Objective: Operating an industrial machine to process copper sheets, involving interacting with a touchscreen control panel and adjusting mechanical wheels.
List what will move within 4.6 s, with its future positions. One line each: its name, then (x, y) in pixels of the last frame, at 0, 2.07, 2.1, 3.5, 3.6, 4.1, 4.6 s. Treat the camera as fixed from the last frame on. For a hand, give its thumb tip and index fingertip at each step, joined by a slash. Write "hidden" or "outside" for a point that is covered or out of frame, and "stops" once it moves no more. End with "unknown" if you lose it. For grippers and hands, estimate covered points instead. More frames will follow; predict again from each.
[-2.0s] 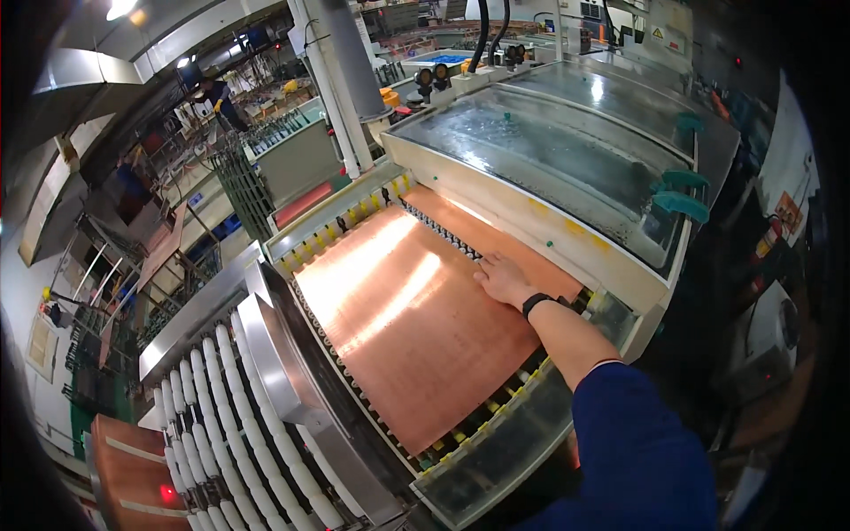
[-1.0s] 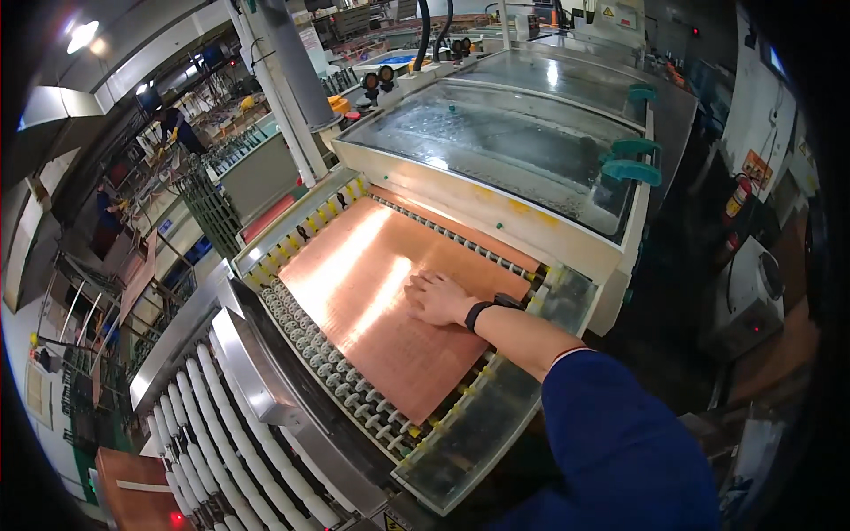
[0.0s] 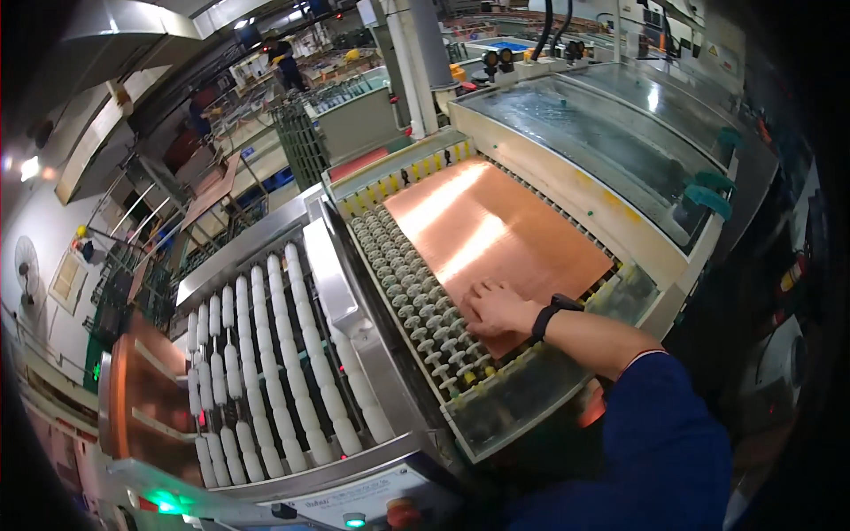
copper sheet: (491, 246) (532, 285) stops
left hand: (236, 529)/(234, 524) (253, 501)/(243, 491) (254, 501)/(244, 491) (253, 500)/(241, 491) (254, 500)/(242, 492) (255, 498)/(243, 490) (251, 503)/(244, 497)
right hand: (473, 329)/(470, 300) (457, 517)/(461, 508) (456, 519)/(460, 510) stops

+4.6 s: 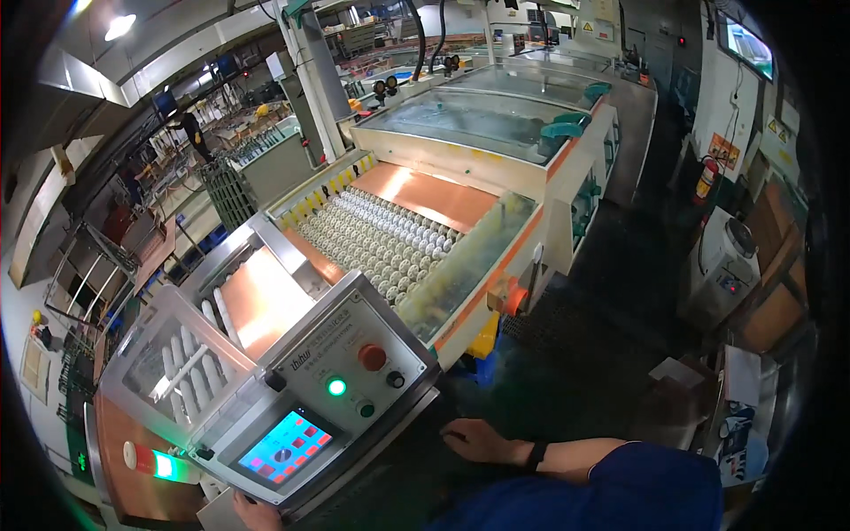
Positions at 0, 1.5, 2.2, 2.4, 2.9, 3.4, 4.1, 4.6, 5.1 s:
right hand: (445, 440)/(442, 433) (445, 441)/(442, 435) (444, 444)/(440, 437) (445, 442)/(442, 435) (447, 444)/(443, 438) (440, 430)/(436, 424) (440, 415)/(439, 411) (448, 423)/(449, 422) (446, 425)/(446, 425)

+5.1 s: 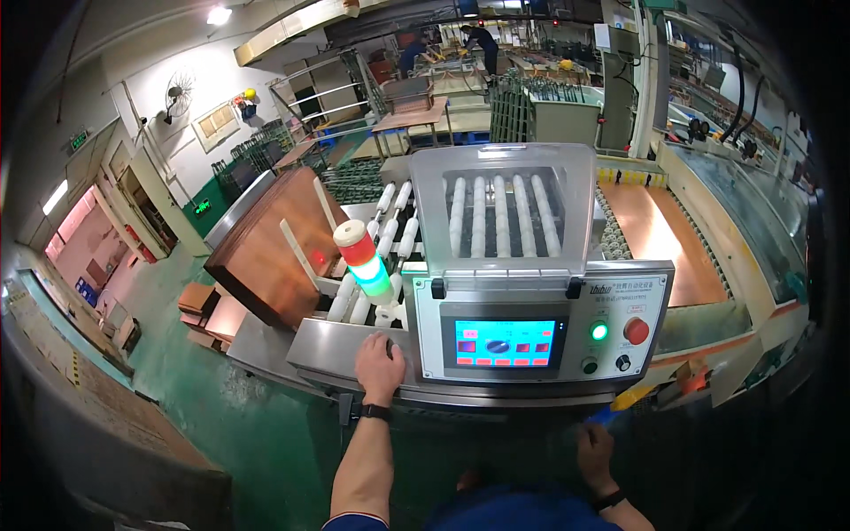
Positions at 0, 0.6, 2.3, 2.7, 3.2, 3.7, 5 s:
right hand: (583, 430)/(581, 430) (581, 433)/(581, 430) (575, 449)/(575, 444) (563, 458)/(562, 451) (553, 460)/(553, 453) (554, 462)/(553, 455) (540, 454)/(539, 447)

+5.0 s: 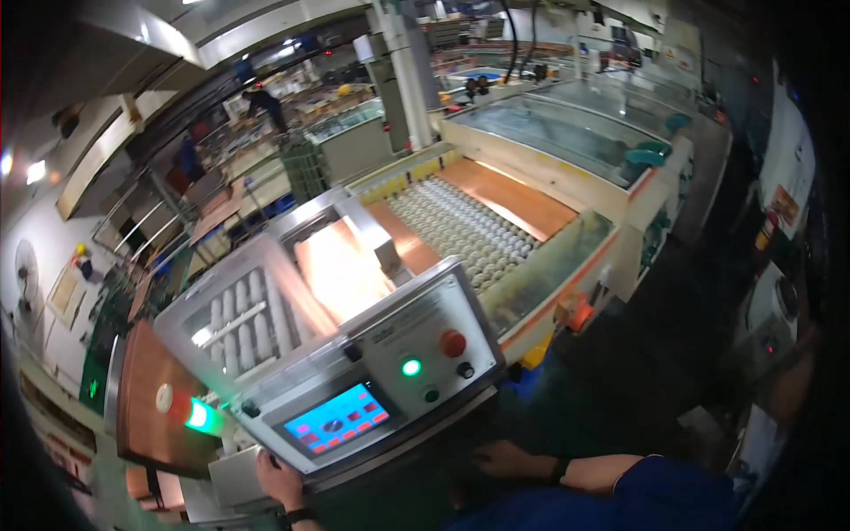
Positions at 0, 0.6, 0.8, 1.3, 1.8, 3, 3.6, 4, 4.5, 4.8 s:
right hand: (474, 462)/(471, 456) (471, 463)/(466, 456) (472, 462)/(467, 456) (474, 462)/(470, 456) (478, 465)/(474, 460) (473, 447)/(470, 441) (479, 451)/(477, 447) (475, 453)/(473, 447) (486, 440)/(484, 436) (477, 437)/(477, 433)

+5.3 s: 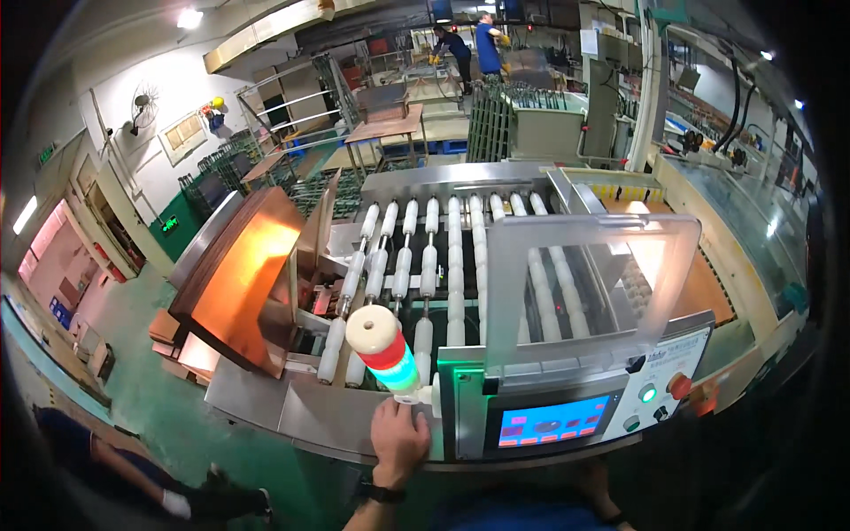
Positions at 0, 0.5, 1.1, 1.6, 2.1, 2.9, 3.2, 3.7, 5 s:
left hand: (421, 417)/(411, 406) (422, 424)/(414, 403) (397, 417)/(385, 393) (381, 414)/(369, 392) (373, 411)/(361, 391) (372, 405)/(363, 388) (374, 396)/(374, 386) (355, 393)/(354, 386) (354, 409)/(343, 405)
right hand: (574, 468)/(576, 462) (566, 471)/(570, 455) (618, 460)/(615, 460) (635, 433)/(655, 415) (636, 427)/(654, 413) (617, 468)/(622, 463) (589, 492)/(587, 491) (583, 492)/(579, 490) (630, 501)/(626, 501)

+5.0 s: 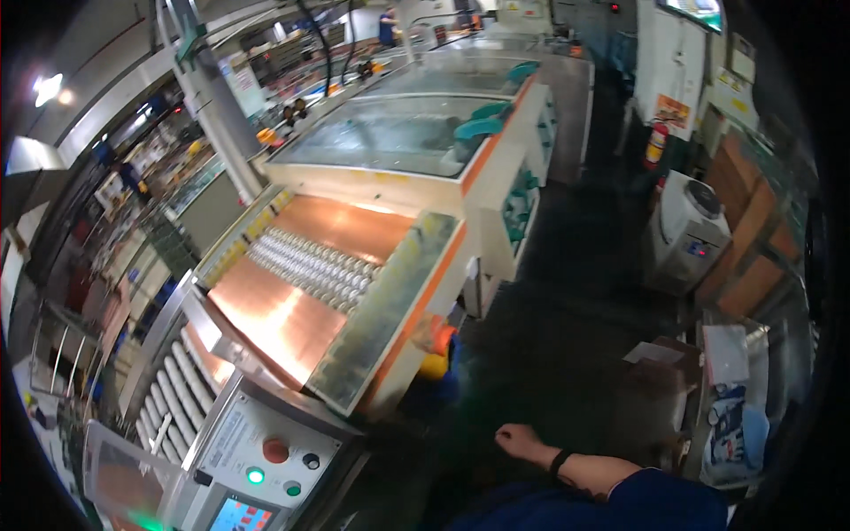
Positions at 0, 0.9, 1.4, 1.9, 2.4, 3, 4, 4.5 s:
left hand: outside (468, 305)/(461, 308) (544, 204)/(538, 209) (559, 161)/(555, 166) (569, 141)/(566, 146) (583, 149)/(583, 154) (586, 66)/(579, 61) (588, 68)/(580, 61)
right hand: (496, 437)/(497, 436) (571, 275)/(569, 275) (632, 177)/(631, 179) (645, 120)/(645, 122) (645, 67)/(645, 68) (578, 40)/(575, 34) (571, 45)/(573, 46) (574, 44)/(576, 44)

